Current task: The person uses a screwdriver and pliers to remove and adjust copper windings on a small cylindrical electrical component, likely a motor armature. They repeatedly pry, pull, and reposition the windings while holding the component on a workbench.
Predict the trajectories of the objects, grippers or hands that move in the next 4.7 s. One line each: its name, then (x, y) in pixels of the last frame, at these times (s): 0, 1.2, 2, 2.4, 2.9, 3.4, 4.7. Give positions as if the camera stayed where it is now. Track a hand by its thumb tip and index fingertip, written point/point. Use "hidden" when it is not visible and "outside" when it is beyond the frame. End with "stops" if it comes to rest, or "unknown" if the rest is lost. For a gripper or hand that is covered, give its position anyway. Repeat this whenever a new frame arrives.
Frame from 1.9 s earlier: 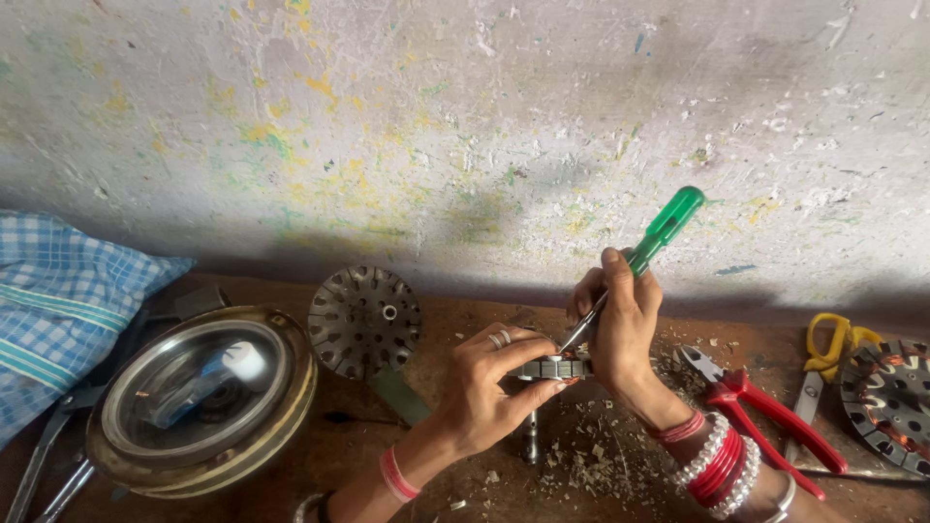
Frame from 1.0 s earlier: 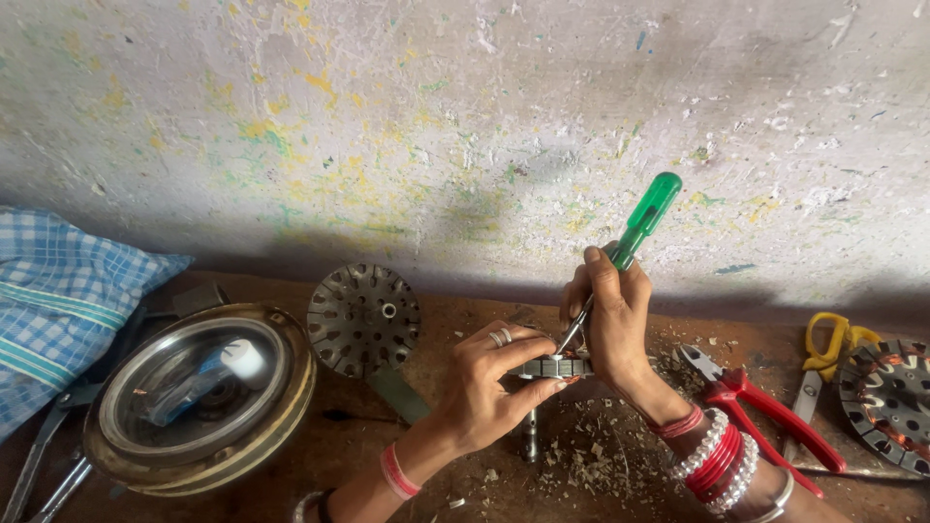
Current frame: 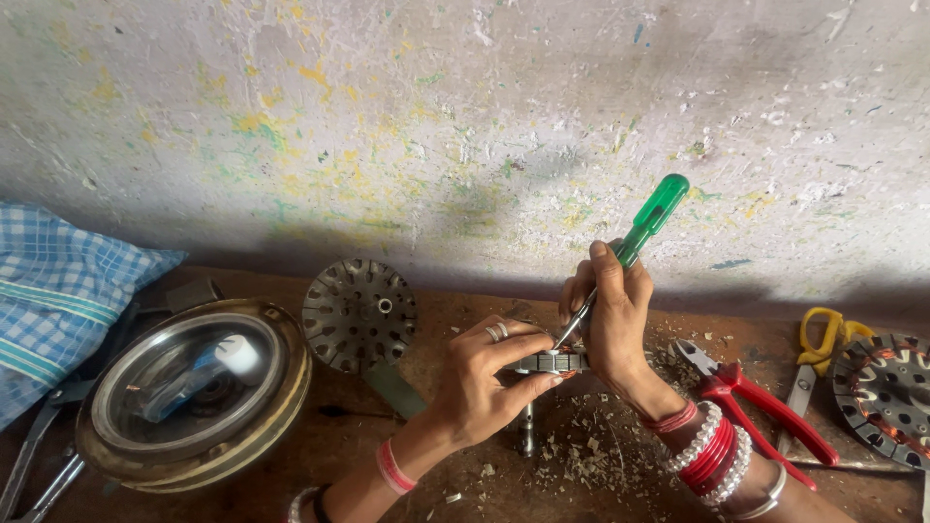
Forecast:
green-handled screwdriver: (623, 257) (633, 256) (628, 259) (629, 257) (622, 255) (611, 254) (655, 446)
right hand: (601, 245)/(593, 274) (611, 241)/(593, 275) (608, 246)/(594, 272) (607, 246)/(592, 279) (595, 248)/(590, 276) (587, 249)/(582, 268) (616, 403)/(617, 402)

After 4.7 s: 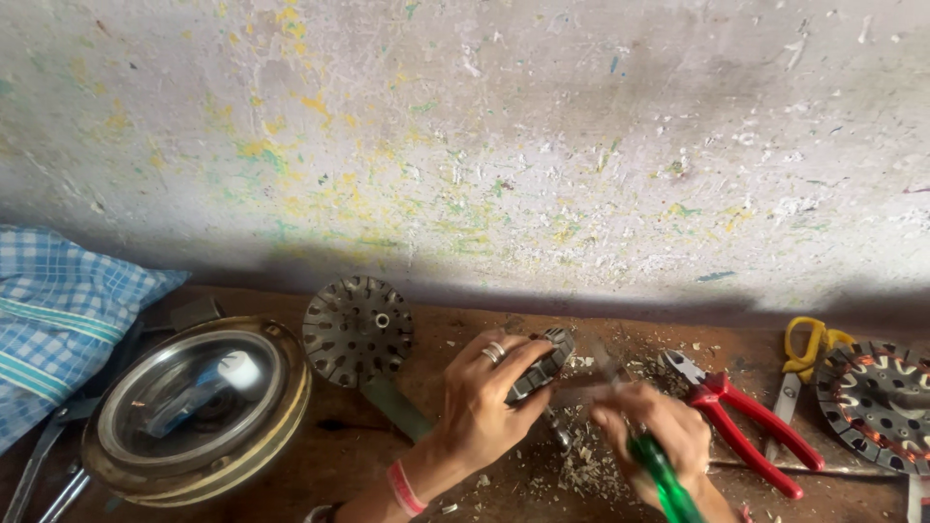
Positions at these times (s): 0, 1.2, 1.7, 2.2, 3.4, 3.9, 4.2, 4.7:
green-handled screwdriver: (642, 447) (659, 349) (647, 389) (651, 409) (635, 395) (637, 396) (634, 396) (629, 403)
left hand: (548, 382)/(543, 348) (543, 426)/(550, 335) (562, 402)/(538, 335) (541, 408)/(544, 325) (558, 410)/(546, 323) (558, 409)/(543, 323) (556, 410)/(543, 325) (558, 418)/(544, 320)
right hand: (606, 407)/(606, 407) (678, 336)/(663, 286) (620, 383)/(603, 372) (594, 405)/(617, 433) (596, 388)/(597, 408) (592, 389)/(604, 415) (593, 389)/(599, 411) (588, 392)/(589, 410)

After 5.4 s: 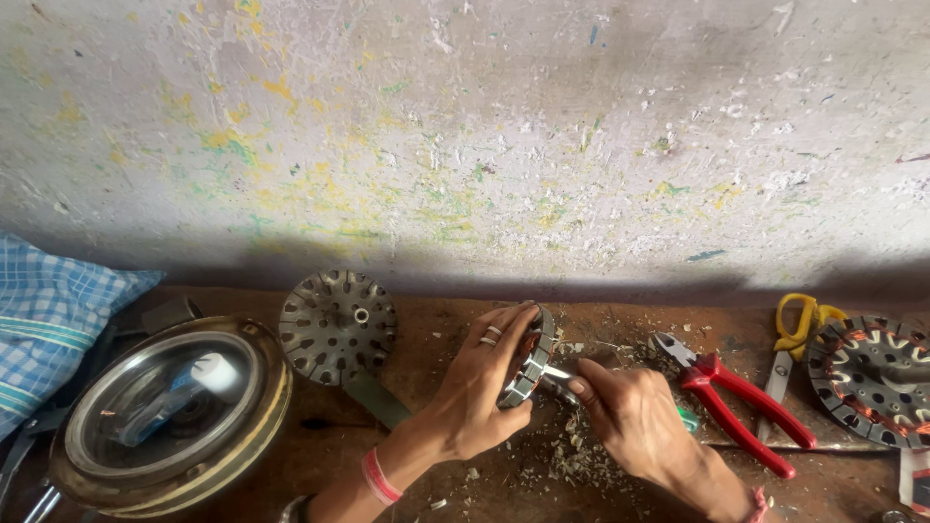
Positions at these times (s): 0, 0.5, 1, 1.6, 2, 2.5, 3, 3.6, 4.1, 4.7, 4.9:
green-handled screwdriver: (622, 397) (630, 408) (623, 405) (619, 406) (612, 402) (615, 404) (615, 398) (600, 380) (599, 386) (594, 405) (591, 404)
left hand: (526, 404)/(526, 306) (523, 401)/(524, 307) (523, 401)/(524, 304) (519, 398)/(515, 299) (518, 395)/(523, 304) (517, 396)/(523, 305) (519, 396)/(522, 305) (525, 397)/(524, 301) (527, 390)/(534, 311) (525, 395)/(533, 313) (527, 385)/(526, 307)
right hand: (578, 376)/(590, 403) (580, 384)/(589, 397) (573, 381)/(579, 397) (565, 373)/(568, 388) (563, 375)/(564, 394) (568, 371)/(568, 394) (563, 374)/(565, 383) (560, 369)/(572, 392) (562, 385)/(565, 405) (563, 386)/(569, 392) (567, 388)/(560, 371)

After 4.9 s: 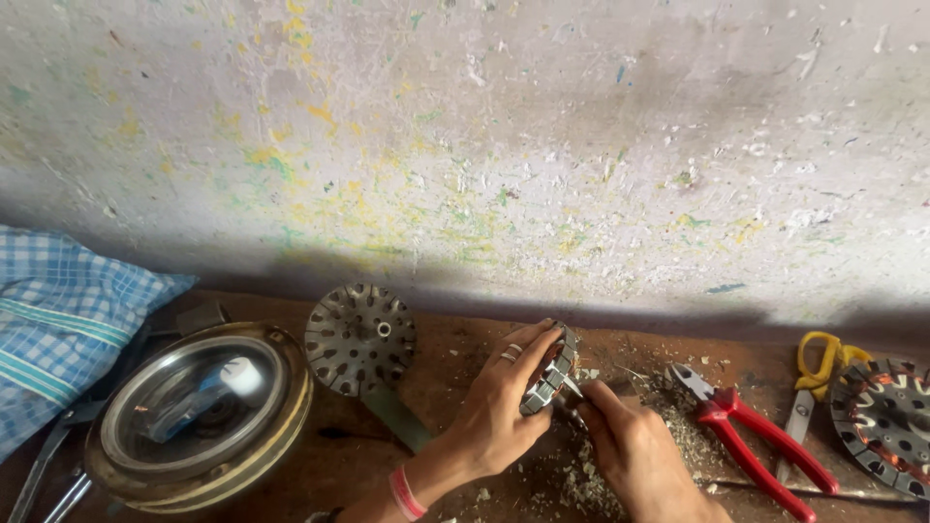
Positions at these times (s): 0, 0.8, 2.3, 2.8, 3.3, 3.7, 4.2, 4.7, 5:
green-handled screwdriver: (610, 429) (622, 406) (660, 401) (788, 353) (695, 465) (605, 462) (589, 469) (585, 463) (580, 466)
left hand: (547, 404)/(550, 327) (521, 388)/(531, 364) (550, 398)/(543, 360) (547, 394)/(540, 359) stops
right hand: (586, 411)/(581, 392) (606, 419)/(602, 401) (719, 345)/(699, 328) (725, 323)/(714, 323) (672, 390)/(677, 390) (580, 411)/(594, 420) (564, 409)/(583, 425) (562, 407)/(582, 421) (560, 410)/(576, 421)

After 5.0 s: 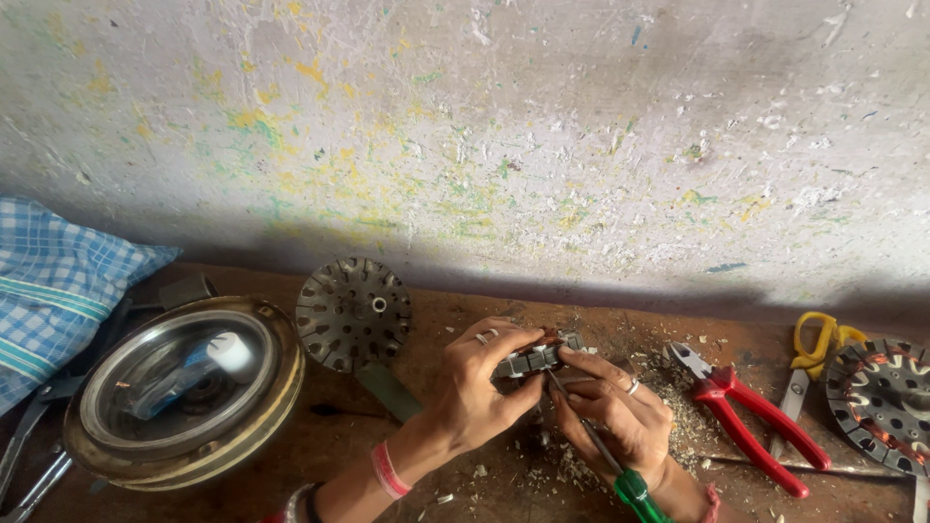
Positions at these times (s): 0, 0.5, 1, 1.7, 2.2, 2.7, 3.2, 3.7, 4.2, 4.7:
green-handled screwdriver: (618, 466) (753, 463) (647, 356) (592, 439) stops
red-handled pliers: (732, 405) (732, 405) (732, 405) (732, 405) (744, 411) (683, 475) (630, 485) (605, 489) (619, 480) (626, 464)
left hand: (540, 378)/(537, 335) (542, 376)/(538, 334) (543, 378)/(534, 354) (542, 374)/(537, 349) stops
right hand: (558, 393)/(575, 404) (634, 362)/(616, 380) (642, 377)/(649, 375) (709, 411)/(723, 383) (741, 428)/(757, 399) (657, 466)/(666, 472) (628, 444)/(646, 468) (615, 437)/(628, 468) (613, 436)/(637, 473) (623, 480)/(605, 421)

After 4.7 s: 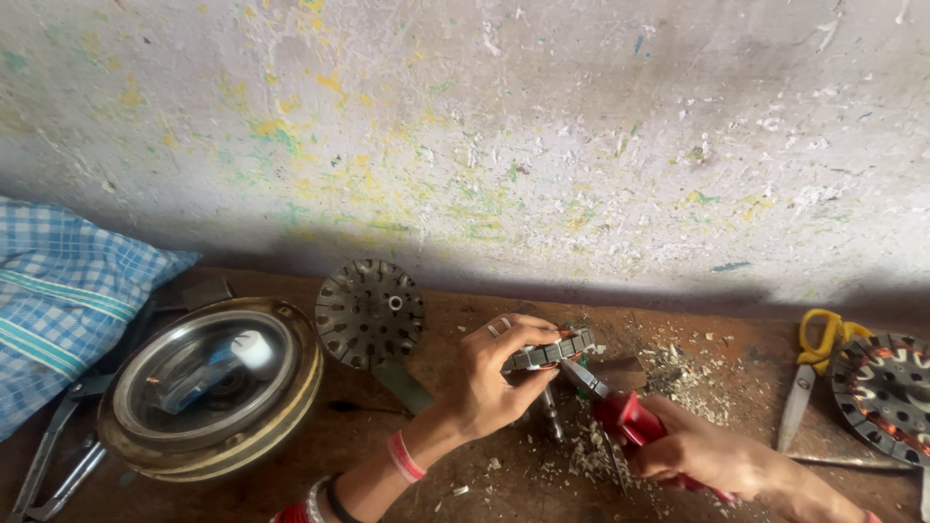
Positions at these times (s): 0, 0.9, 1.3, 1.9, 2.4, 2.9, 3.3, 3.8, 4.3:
red-handled pliers: (634, 421) (622, 433) (629, 438) (733, 503) (678, 453) (753, 451) (719, 448) (628, 503) hidden
small white insulation scrap: hidden hidden hidden (608, 381) (564, 386) (649, 366) (603, 352) (526, 452) (511, 426)
left hand: (553, 373)/(552, 343) (555, 376)/(556, 342) (556, 375)/(556, 342) (567, 388)/(566, 335) (562, 388)/(549, 393) (553, 403)/(529, 395) (550, 385)/(540, 365) (568, 475)/(568, 454) (407, 441)/(400, 432)
right hand: (633, 471)/(614, 415) (632, 489)/(597, 428) (617, 460)/(595, 416) (676, 489)/(658, 440) (640, 443)/(643, 395) (684, 438)/(688, 408) (638, 438)/(641, 420) (567, 475)/(555, 447) (654, 417)/(644, 392)

